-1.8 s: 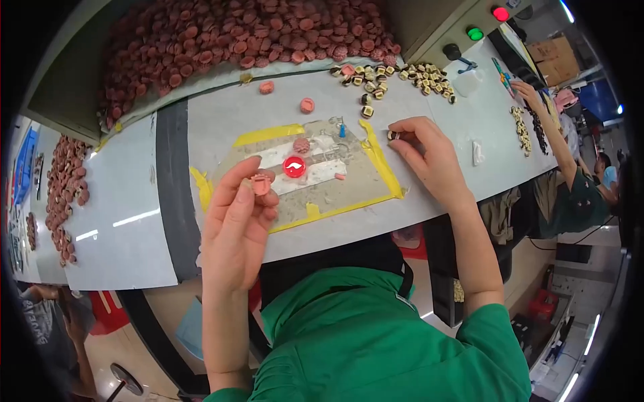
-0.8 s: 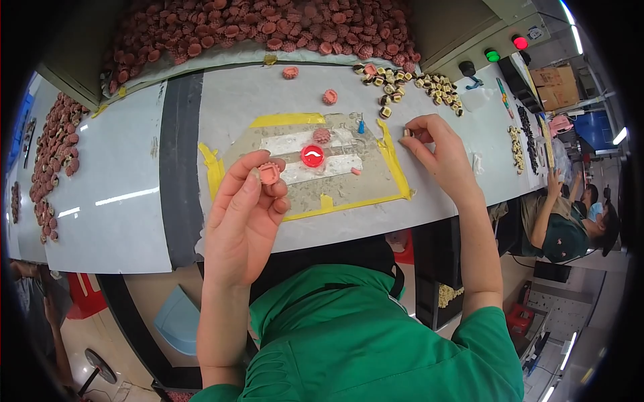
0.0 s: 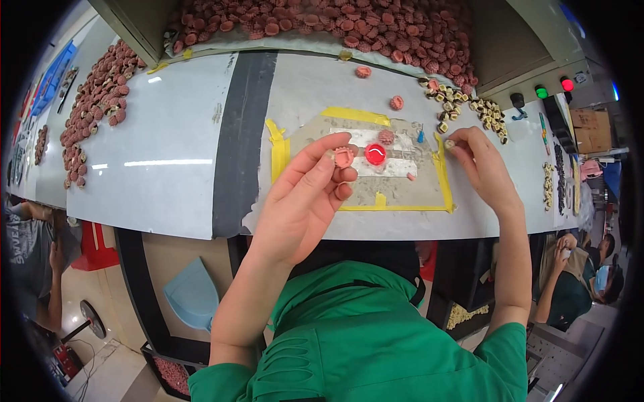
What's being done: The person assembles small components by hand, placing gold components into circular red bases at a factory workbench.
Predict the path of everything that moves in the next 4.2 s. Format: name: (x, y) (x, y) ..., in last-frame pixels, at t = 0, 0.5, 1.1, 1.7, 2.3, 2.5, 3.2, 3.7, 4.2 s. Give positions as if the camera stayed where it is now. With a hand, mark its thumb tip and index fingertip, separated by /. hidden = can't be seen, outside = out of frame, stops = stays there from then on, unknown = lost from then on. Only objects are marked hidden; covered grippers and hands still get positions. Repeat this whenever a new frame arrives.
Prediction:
circular red base: (343, 157) (342, 150) (359, 158) (383, 175) (387, 180) (388, 182) (391, 188) hidden hidden
gold and black component: (450, 144) (372, 153) (391, 152) (389, 178) (400, 191) (407, 188) (387, 184) hidden hidden
left hand: (324, 159)/(341, 133) (335, 161)/(342, 133) (347, 162)/(357, 141) (375, 180)/(383, 160) (389, 177)/(383, 143) (391, 180)/(389, 151) (389, 173)/(392, 148) (194, 107)/(190, 93) (407, 137)/(404, 123)
right hand: (456, 151)/(455, 141) (387, 163)/(389, 152) (398, 158)/(392, 149) (388, 192)/(399, 164) (385, 209)/(397, 183) (385, 208)/(396, 177) (399, 194)/(397, 179) (474, 165)/(472, 157) (460, 136)/(460, 128)

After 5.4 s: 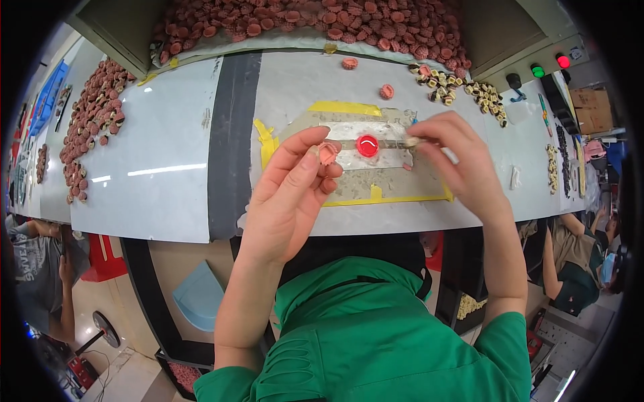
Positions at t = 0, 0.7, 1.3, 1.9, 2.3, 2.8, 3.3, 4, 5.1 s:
circular red base: (327, 154) (329, 154) (345, 158) (358, 166) (365, 171) (373, 178) (381, 184) (387, 193) hidden
gold and black component: (412, 142) (369, 145) (379, 153) (365, 170) (375, 177) (389, 181) (374, 182) (381, 189) hidden
left hand: (309, 157)/(322, 127) (310, 160)/(321, 131) (324, 163)/(338, 139) (349, 180)/(344, 152) (354, 179)/(332, 123) (390, 172)/(383, 135) (378, 168)/(384, 144) (393, 176)/(389, 154) (403, 91)/(402, 82)
right hand: (427, 148)/(421, 132) (386, 154)/(377, 139) (386, 158)/(373, 141) (367, 175)/(363, 154) (366, 192)/(365, 149) (384, 198)/(380, 170) (400, 191)/(389, 175) (409, 195)/(396, 185) (471, 125)/(467, 116)

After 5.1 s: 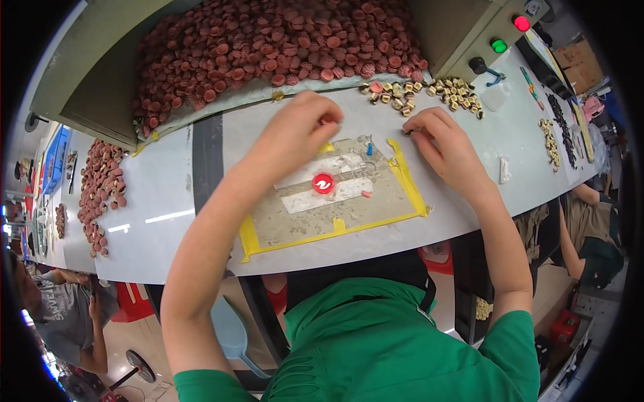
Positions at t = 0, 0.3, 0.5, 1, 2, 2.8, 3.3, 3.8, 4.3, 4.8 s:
circular red base: (327, 119) (312, 142) (301, 159) (273, 205) (277, 202) (275, 204) (232, 198) (237, 201) (268, 208) (278, 210)
gold and black component: (408, 131) (413, 129) (411, 130) (408, 142) (407, 151) hidden hidden hidden (294, 192) (265, 217)
left hand: (337, 127)/(337, 116) (262, 155)/(262, 146) (249, 208)/(253, 195) (249, 214)/(265, 185) (245, 217)/(260, 189) (243, 222)/(255, 193) (226, 212)/(232, 181) (228, 216)/(233, 187) (241, 223)/(251, 200) (253, 224)/(258, 203)
right hand: (421, 137)/(415, 129) (429, 132)/(427, 124) (422, 138)/(420, 127) (415, 147)/(411, 133) (418, 155)/(412, 146) (322, 195)/(310, 186) (300, 189)/(297, 177) (302, 196)/(302, 186) (307, 196)/(302, 187) (276, 221)/(269, 207)

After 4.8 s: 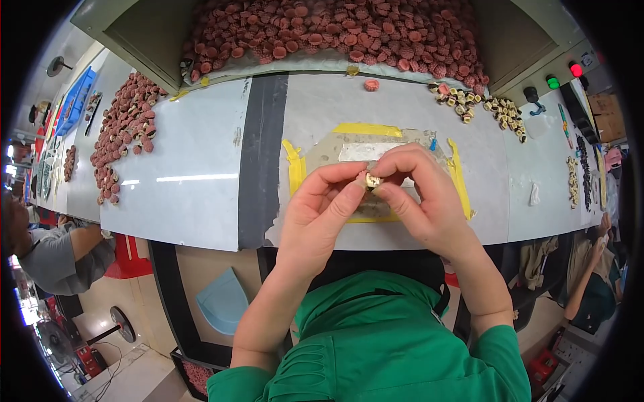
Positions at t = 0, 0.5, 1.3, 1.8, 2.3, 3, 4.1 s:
circular red base: (364, 180) (378, 189) (400, 204) (403, 208) hidden hidden hidden
gold and black component: (372, 181) (376, 194) (392, 202) (397, 205) hidden hidden hidden
left hand: (357, 186)/(362, 164) (362, 196)/(366, 170) (391, 192)/(397, 162) (397, 190)/(398, 164) (179, 161)/(177, 152) (175, 100)/(182, 80) (290, 61)/(305, 46)
right hand: (385, 188)/(381, 170) (378, 206)/(388, 183) (403, 217)/(402, 185) (405, 217)/(393, 194) (411, 237)/(402, 206) (491, 205)/(489, 198) (536, 115)/(538, 116)

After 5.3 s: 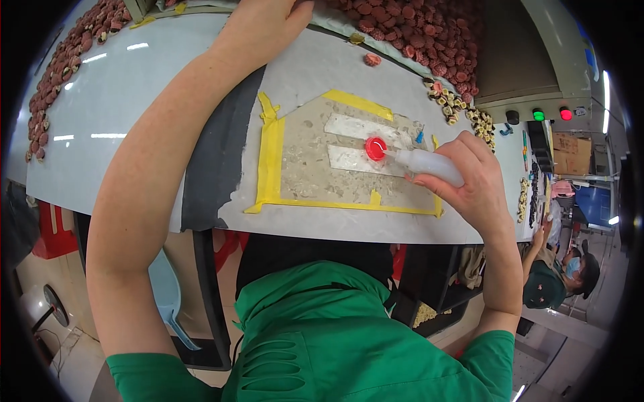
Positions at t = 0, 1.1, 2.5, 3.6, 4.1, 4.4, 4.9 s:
circular red base: (372, 59) (372, 59) (372, 59) (344, 33) (307, 103) (334, 152) (325, 150)
gold and black component: hidden hidden hidden (472, 141) (459, 153) (452, 154) (445, 159)
translucent glue bottle: (428, 165) (498, 155) (506, 145) stops
left hand: (315, 2)/outside (316, 1)/outside (321, 2)/outside (368, 47)/(364, 44) (319, 109)/(321, 75) (343, 157)/(351, 121) (311, 150)/(333, 116)
right hand: (420, 182)/(444, 159) (504, 161)/(505, 150) (497, 197)/(498, 192) (475, 154)/(479, 130) (465, 164)/(464, 149) (458, 166)/(461, 150) (453, 168)/(454, 158)

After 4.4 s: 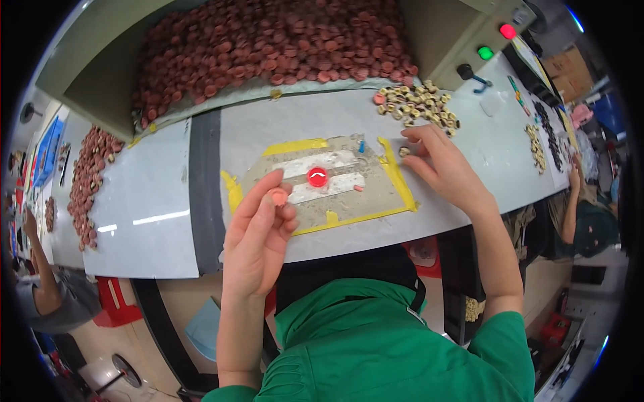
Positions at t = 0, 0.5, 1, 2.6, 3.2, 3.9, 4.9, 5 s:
circular red base: (278, 197) (270, 197) (278, 197) hidden (329, 206) (243, 202) hidden hidden
gold and black component: (404, 152) (400, 159) (309, 178) (319, 210) (323, 207) (247, 201) hidden hidden
circular red base: (379, 98) (379, 98) (379, 98) (379, 98) (379, 98) (379, 98) (387, 113) (398, 111)
circular red base: hidden hidden hidden hidden hidden hidden (321, 83) (323, 102)
left hand: (267, 203)/(278, 172) (253, 203)/(267, 173) (270, 206)/(275, 180) (303, 216)/(285, 170) (312, 203)/(325, 175) (246, 207)/(250, 192) (265, 86)/(261, 80) (251, 97)/(247, 95)
right hand: (416, 160)/(412, 143) (410, 164)/(408, 154) (323, 183)/(319, 172) (314, 227)/(305, 205) (340, 209)/(330, 192) (393, 173)/(383, 166) (404, 139)/(398, 127) (411, 137)/(407, 123)

